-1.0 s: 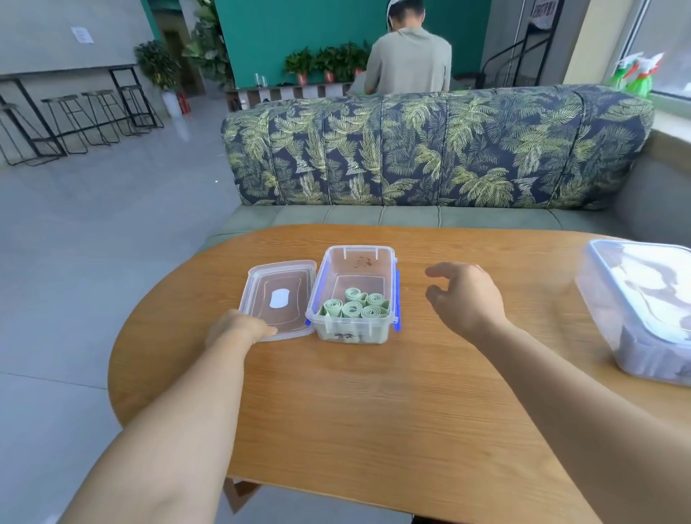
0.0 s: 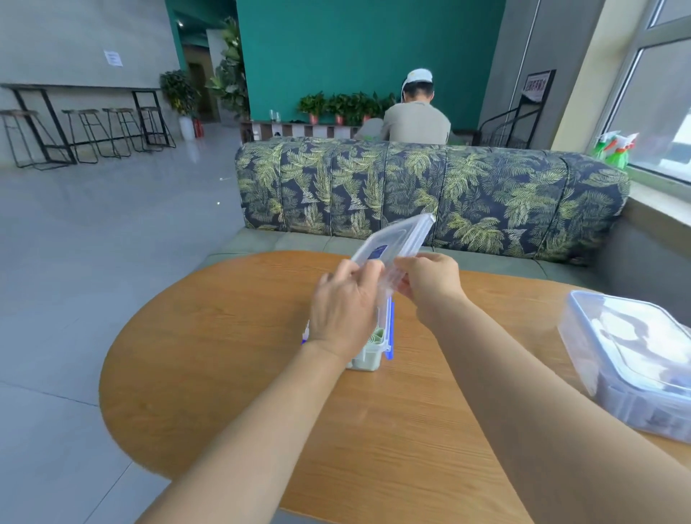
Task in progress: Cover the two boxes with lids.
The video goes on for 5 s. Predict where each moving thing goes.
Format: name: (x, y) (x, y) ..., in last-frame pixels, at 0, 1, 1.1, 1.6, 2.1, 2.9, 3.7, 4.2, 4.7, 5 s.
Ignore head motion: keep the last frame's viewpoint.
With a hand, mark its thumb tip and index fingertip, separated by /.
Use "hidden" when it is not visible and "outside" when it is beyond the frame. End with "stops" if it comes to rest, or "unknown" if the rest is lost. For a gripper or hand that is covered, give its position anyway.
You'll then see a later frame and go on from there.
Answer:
clear lid with blue label: (391, 246) (351, 298) (351, 300) (351, 304) stops
clear box with blue latches and green rolls: (365, 340) (365, 340) (365, 340) (365, 340) (365, 340) (352, 327) stops
left hand: (364, 302)/(377, 275) (311, 304)/(315, 305) (309, 307)/(314, 309) (329, 304)/(316, 291) (330, 310)/(321, 289) (368, 322)/(355, 290) (333, 310)/(317, 319) (332, 309)/(310, 312) (325, 301)/(310, 315) (337, 299)/(304, 285)
right hand: (398, 269)/(396, 268) (394, 308)/(399, 316) (393, 311)/(397, 321) (384, 315)/(398, 327) (386, 322)/(395, 330) (381, 316)/(391, 325) (392, 322)/(391, 332) (392, 322)/(390, 331) (394, 326)/(390, 333) (427, 296)/(438, 300)

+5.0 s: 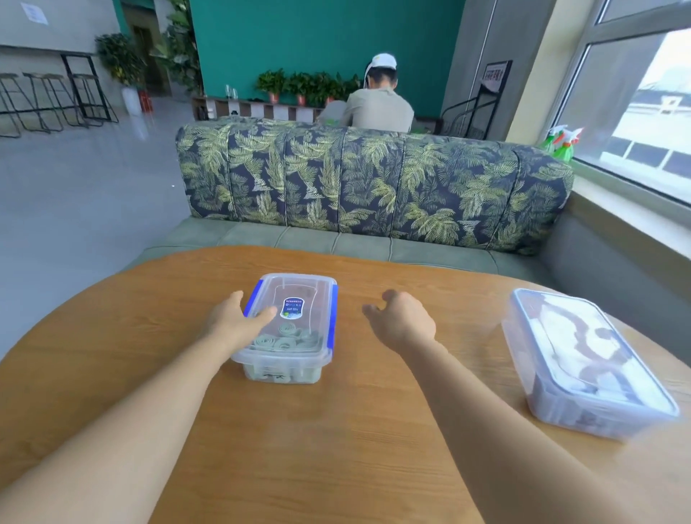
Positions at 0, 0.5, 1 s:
clear lid with blue label: (290, 313) (341, 318) (434, 330)
clear box with blue latches and green rolls: (288, 336) (339, 342) (435, 354)
large clear box with blue-rimmed lid: (583, 360) (579, 357) (564, 356)
left hand: (274, 306)/(239, 289) (355, 338)/(311, 304) (455, 346)/(406, 317)
right hand: (371, 302)/(383, 304) (522, 337)/(549, 337) (539, 349)/(537, 335)

